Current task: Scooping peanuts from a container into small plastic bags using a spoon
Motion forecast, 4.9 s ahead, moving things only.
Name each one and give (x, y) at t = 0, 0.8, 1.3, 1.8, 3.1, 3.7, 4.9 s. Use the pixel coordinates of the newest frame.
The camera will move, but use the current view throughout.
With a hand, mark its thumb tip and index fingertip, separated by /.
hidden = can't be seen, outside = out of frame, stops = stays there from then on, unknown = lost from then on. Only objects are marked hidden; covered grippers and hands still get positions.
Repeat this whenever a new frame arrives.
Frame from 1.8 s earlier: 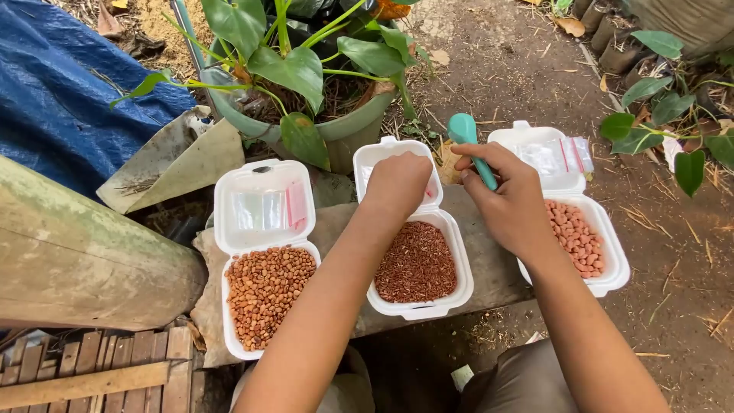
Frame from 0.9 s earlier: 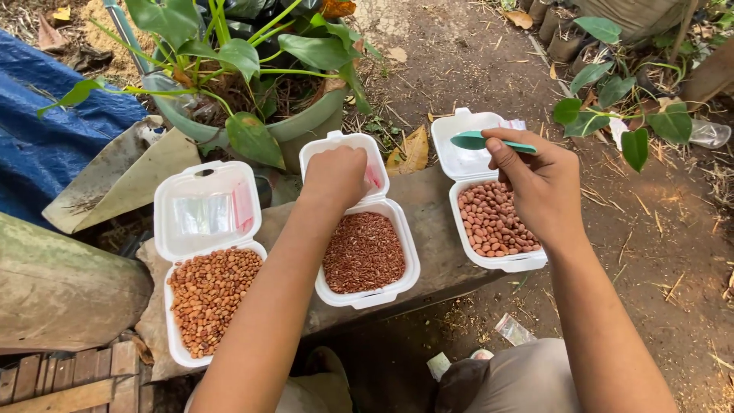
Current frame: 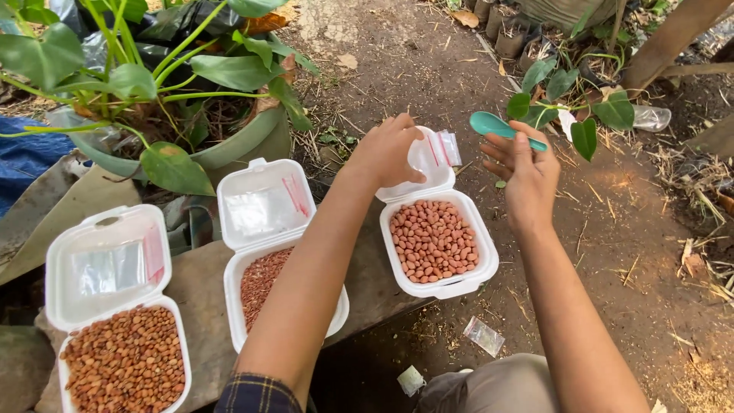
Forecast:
teal plastic spoon: (506, 131) (477, 128) (496, 121) (488, 134) (472, 170) (469, 174) (443, 171)
small clear zip bag with red stripe: (427, 153) (429, 159) (426, 159) (429, 171) (438, 206) (436, 215) (412, 212)
left hand: (424, 182)/(422, 142) (433, 185)/(434, 144) (422, 138)/(424, 136) (432, 154)/(434, 153) (449, 204)/(435, 202) (443, 209)/(435, 206) (427, 213)/(401, 204)
right hand: (522, 133)/(509, 123) (490, 131)/(479, 118) (510, 127)/(498, 114) (464, 156)/(475, 126) (441, 213)/(455, 192) (439, 218)/(456, 204) (423, 224)/(428, 202)

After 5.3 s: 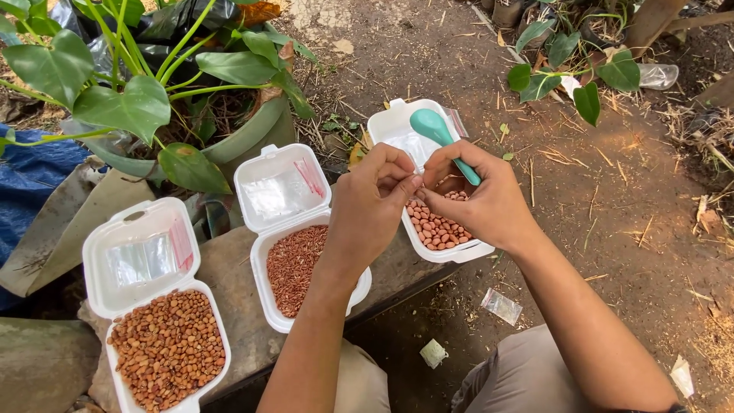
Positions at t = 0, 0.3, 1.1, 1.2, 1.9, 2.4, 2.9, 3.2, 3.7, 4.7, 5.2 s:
teal plastic spoon: (444, 140) (437, 146) (450, 135) (453, 132) (480, 144) (418, 208) (429, 220) (433, 233) (462, 203) (501, 181) (509, 172)
small clear zip bag with red stripe: (417, 187) (418, 188) (417, 182) (415, 180) (387, 181) (394, 184) (417, 187) (409, 201) (410, 190) (409, 198) (425, 207)
left hand: (423, 179)/(411, 175) (410, 189)/(407, 188) (403, 173)/(399, 162) (397, 173)/(397, 156) (370, 169)/(374, 157) (384, 186)/(389, 176) (408, 193)/(409, 186) (391, 192)/(392, 188) (412, 224)/(427, 155) (422, 216)/(416, 181) (433, 230)/(427, 184)
right hand: (421, 195)/(427, 170) (415, 192)/(424, 173) (426, 185)/(435, 176) (431, 179)/(438, 169) (500, 142)/(463, 140) (415, 216)/(410, 203) (407, 231)/(419, 218) (412, 234)/(416, 222) (423, 207)/(419, 200) (495, 144)/(463, 155) (504, 143)/(512, 177)

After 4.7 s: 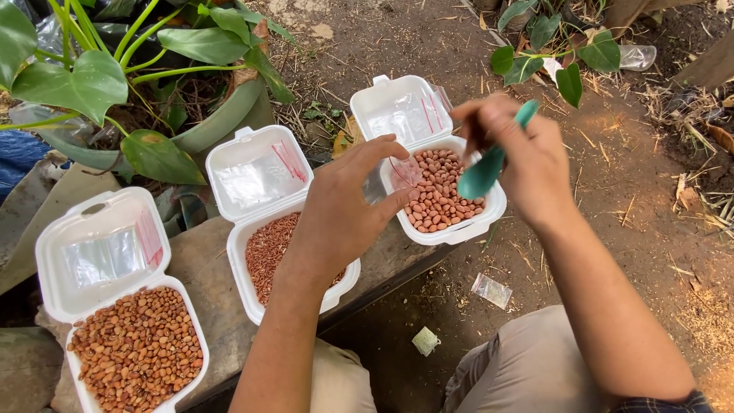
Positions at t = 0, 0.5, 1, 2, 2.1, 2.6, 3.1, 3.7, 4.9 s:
teal plastic spoon: (497, 153) (503, 146) (475, 147) (476, 139) (469, 143) (470, 138) (467, 142) (461, 144) (468, 146)
small clear zip bag with red stripe: (398, 176) (415, 185) (413, 190) (415, 184) (413, 182) (411, 184) (411, 185) (408, 180) (413, 184)
left hand: (412, 194)/(405, 156) (425, 210)/(417, 160) (421, 211)/(412, 165) (429, 206)/(414, 156) (434, 202)/(413, 158) (421, 207)/(408, 160) (416, 210)/(410, 159) (423, 203)/(410, 150) (421, 205)/(411, 156)
right hand: (489, 110)/(455, 126) (497, 115)/(505, 152) (472, 144)/(469, 150) (475, 137)/(474, 140) (467, 140)/(464, 143) (471, 135)/(469, 134) (470, 142)/(465, 141) (462, 140)/(458, 137) (472, 140)/(466, 138)

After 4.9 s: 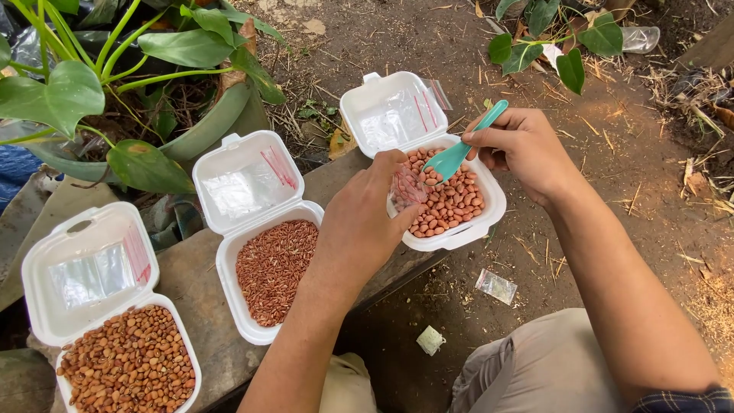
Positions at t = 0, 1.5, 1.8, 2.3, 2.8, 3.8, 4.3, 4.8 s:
right hand: (467, 138)/(461, 136) (468, 148)/(468, 153) (477, 130)/(480, 137) (474, 132)/(474, 137) (460, 151)/(459, 154) (474, 136)/(485, 147) (469, 138)/(477, 143) (482, 138)/(493, 146)

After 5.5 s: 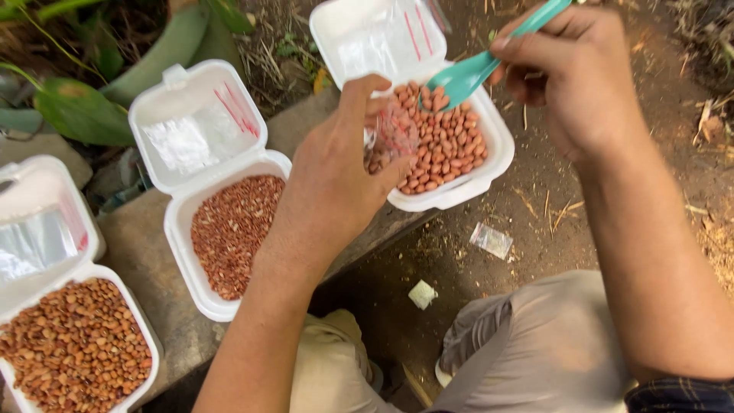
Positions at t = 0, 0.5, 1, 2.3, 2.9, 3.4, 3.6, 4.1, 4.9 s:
teal plastic spoon: (493, 56) (480, 71) (464, 74) (475, 70) (458, 86) (484, 60) (463, 80) (480, 70) (464, 82)
small clear zip bag with red stripe: (392, 133) (386, 139) (383, 128) (384, 132) (382, 133) (384, 133) (385, 134) (357, 134) (374, 135)
left hand: (412, 161)/(389, 91) (406, 168)/(382, 106) (404, 155)/(377, 97) (405, 160)/(382, 100) (403, 157)/(377, 98) (406, 164)/(379, 94) (407, 161)/(380, 95) (374, 155)/(354, 102) (390, 157)/(364, 101)
right hand: (491, 50)/(495, 56) (481, 66)/(476, 70) (469, 67)/(468, 73) (480, 61)/(476, 68) (458, 79)/(455, 85) (485, 52)/(487, 58) (461, 69)/(461, 74) (482, 60)/(481, 67) (462, 74)/(462, 80)

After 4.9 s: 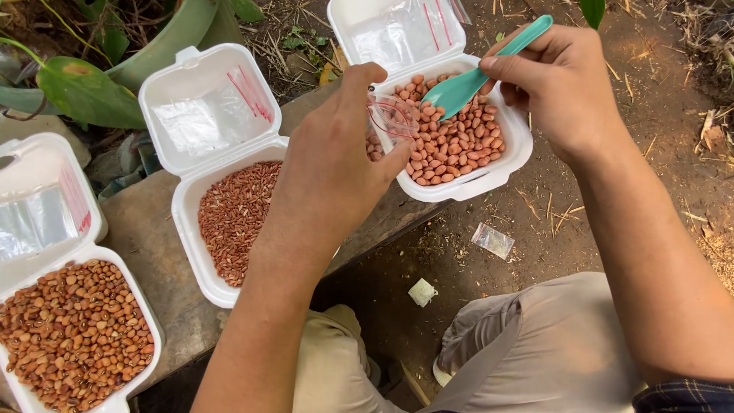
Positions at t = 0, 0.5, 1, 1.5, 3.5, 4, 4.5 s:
teal plastic spoon: (484, 71) (489, 62) (474, 71) (485, 76) (471, 76) (459, 69) (501, 63)
small clear zip bag with red stripe: (391, 123) (404, 126) (400, 126) (380, 122) stops
left hand: (407, 147)/(383, 85) (420, 156)/(395, 84) (416, 151)/(394, 84) (405, 142)/(375, 83) (399, 140)/(371, 80) (399, 138)/(367, 82) (399, 148)/(372, 84)
right hand: (483, 63)/(482, 68) (493, 49)/(492, 56) (476, 58)/(478, 64) (490, 60)/(492, 66) (468, 69)/(471, 69) (458, 80)/(462, 60) (506, 43)/(516, 42)

